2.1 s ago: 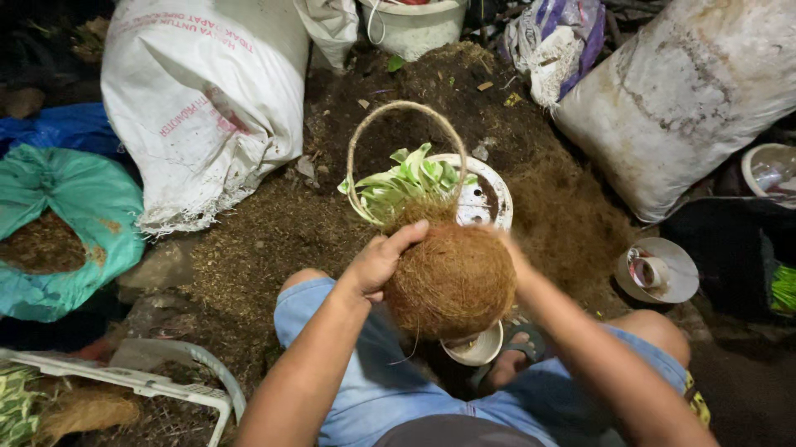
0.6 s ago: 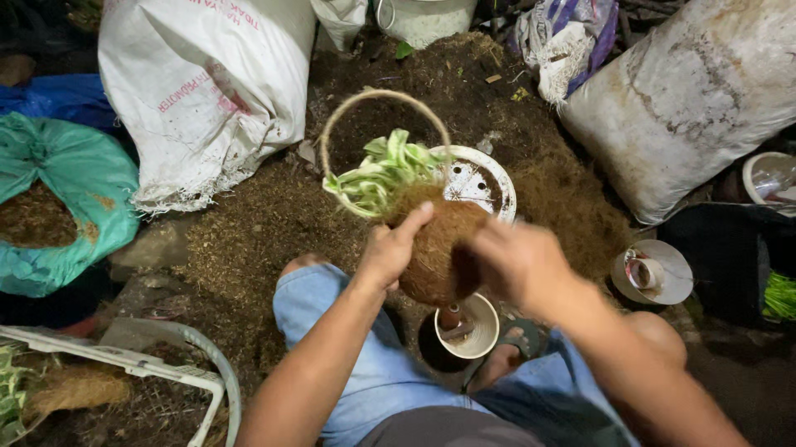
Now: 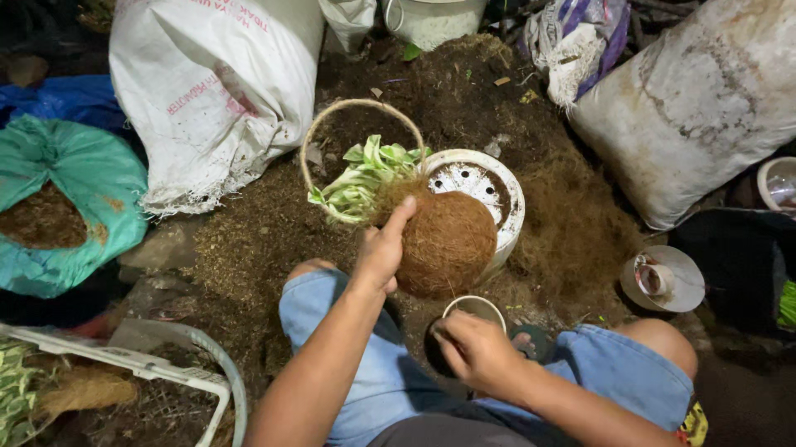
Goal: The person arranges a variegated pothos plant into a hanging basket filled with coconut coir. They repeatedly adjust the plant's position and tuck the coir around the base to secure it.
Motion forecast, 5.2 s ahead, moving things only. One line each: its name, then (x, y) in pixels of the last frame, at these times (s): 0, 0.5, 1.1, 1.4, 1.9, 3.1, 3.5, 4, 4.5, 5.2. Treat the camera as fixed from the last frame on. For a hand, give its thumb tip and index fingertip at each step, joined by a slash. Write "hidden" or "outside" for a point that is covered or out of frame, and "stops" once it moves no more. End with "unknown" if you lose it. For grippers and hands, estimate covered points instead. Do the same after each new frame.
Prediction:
coir ball hanging basket with variegated pothos and rope handle: (433, 226) (444, 240) (444, 242) (460, 281) (445, 285) (411, 237) (429, 276) (407, 255) (423, 295) (416, 267)
left hand: (410, 203)/(416, 211) (427, 222)/(431, 227) (439, 236)/(434, 227) (422, 269)/(443, 246) (408, 287)/(419, 258) (385, 232)/(396, 207) (387, 263)/(403, 231) (367, 253)/(376, 220) (392, 257)/(403, 225) (384, 271)/(394, 242)
right hand: (448, 344)/(441, 327) (470, 235)/(467, 219) (504, 270)/(496, 241) (487, 217)/(482, 219) (508, 241)/(503, 239) (456, 365)/(446, 343) (457, 231)/(447, 219) (420, 345)/(423, 350) (456, 238)/(447, 225) (505, 298)/(482, 279)

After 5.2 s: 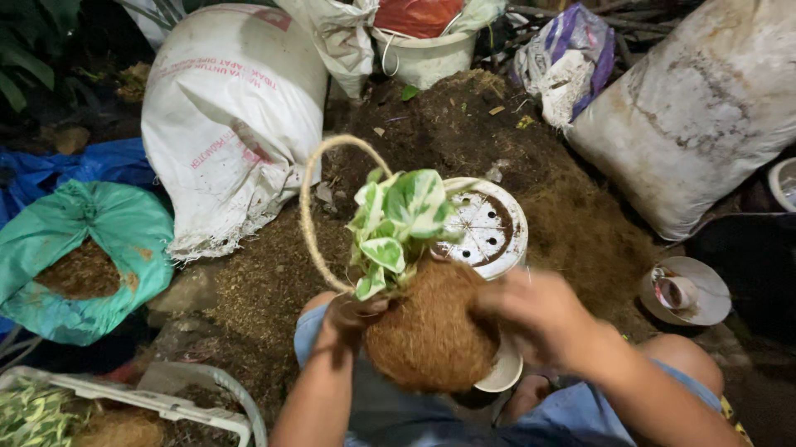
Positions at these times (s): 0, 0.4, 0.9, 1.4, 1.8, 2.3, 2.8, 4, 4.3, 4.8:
coir ball hanging basket with variegated pothos and rope handle: (423, 296) (424, 284) (436, 308) (435, 283) (455, 313) (443, 285) (441, 273) (448, 325) (445, 350) (444, 317)
left hand: (392, 301)/(401, 272) (394, 290)/(402, 265) (399, 299)/(409, 275) (410, 293)/(415, 270) (410, 304)/(421, 262) (413, 285)/(424, 285) (428, 278)/(429, 261) (417, 334)/(434, 287) (398, 331)/(417, 291) (393, 319)/(409, 277)
right hand: (508, 322)/(482, 304) (446, 349)/(442, 337) (473, 256)/(467, 249) (478, 389)/(465, 372) (463, 284)/(459, 275) (491, 336)/(474, 311) (438, 347)/(435, 341) (486, 273)/(484, 270) (500, 262)/(524, 273) (456, 294)/(452, 296)

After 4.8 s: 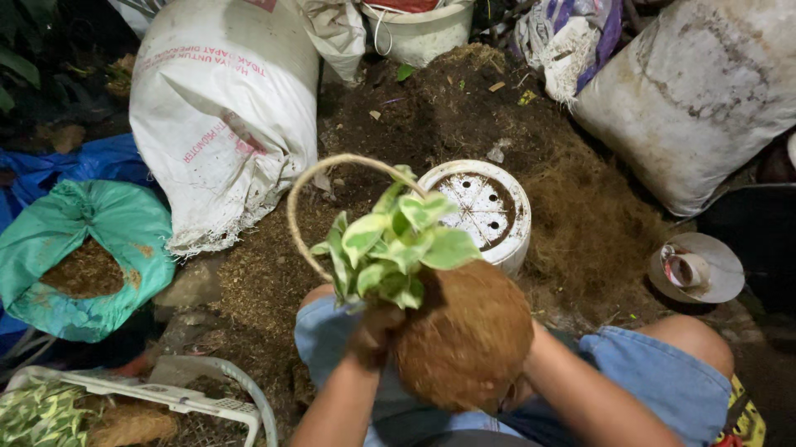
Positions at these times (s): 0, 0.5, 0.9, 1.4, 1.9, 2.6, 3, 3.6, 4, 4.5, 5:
coir ball hanging basket with variegated pothos and rope handle: (448, 305) (427, 251) (443, 299) (423, 256) (429, 267) (444, 286) (441, 291) (434, 254) (454, 299) (435, 250) (462, 304)
left hand: (396, 310)/(411, 266) (401, 269)/(410, 234) (399, 294)/(408, 244) (386, 260)/(401, 222) (383, 275)/(393, 234) (395, 283)/(407, 240) (405, 291)/(419, 248) (402, 263)/(414, 226) (412, 298)/(423, 242) (403, 255)/(410, 221) (432, 293)/(436, 254)
right hand: (461, 280)/(457, 282) (458, 394)/(457, 386) (462, 222)/(448, 218) (491, 370)/(476, 353) (449, 351)/(432, 331) (448, 338)/(433, 321) (517, 320)/(496, 294) (463, 399)/(458, 385) (469, 237)/(460, 222) (454, 381)/(445, 372) (477, 239)/(465, 235)

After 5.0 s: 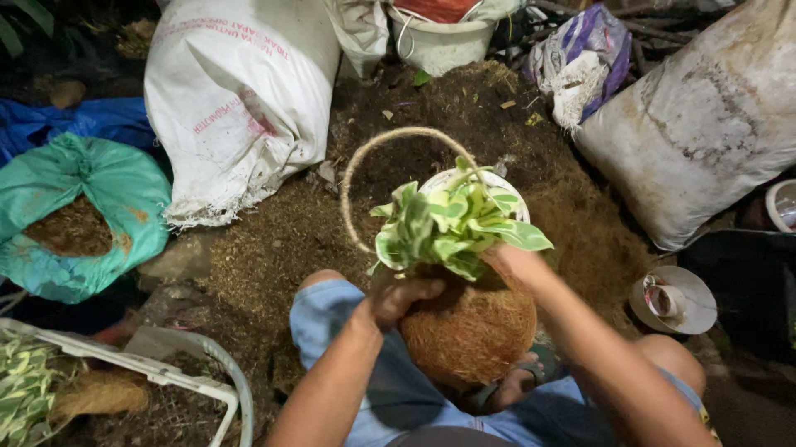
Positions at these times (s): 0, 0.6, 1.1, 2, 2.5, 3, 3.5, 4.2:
coir ball hanging basket with variegated pothos and rope handle: (463, 298) (451, 263) (455, 267) (541, 179) (524, 210) (467, 197) (519, 199) (514, 201)
left hand: (435, 285)/(441, 248) (436, 258)/(446, 245) (417, 261)/(426, 227) (454, 168)/(501, 161) (461, 171)/(478, 173) (424, 154)/(443, 166) (472, 167)/(481, 168) (507, 205)/(498, 163)
right hand: (474, 242)/(463, 238) (495, 296)/(487, 266) (465, 313)/(460, 299) (601, 210)/(598, 160) (530, 225)/(535, 190) (492, 195)/(481, 174) (560, 168)/(545, 154) (549, 167)/(521, 170)

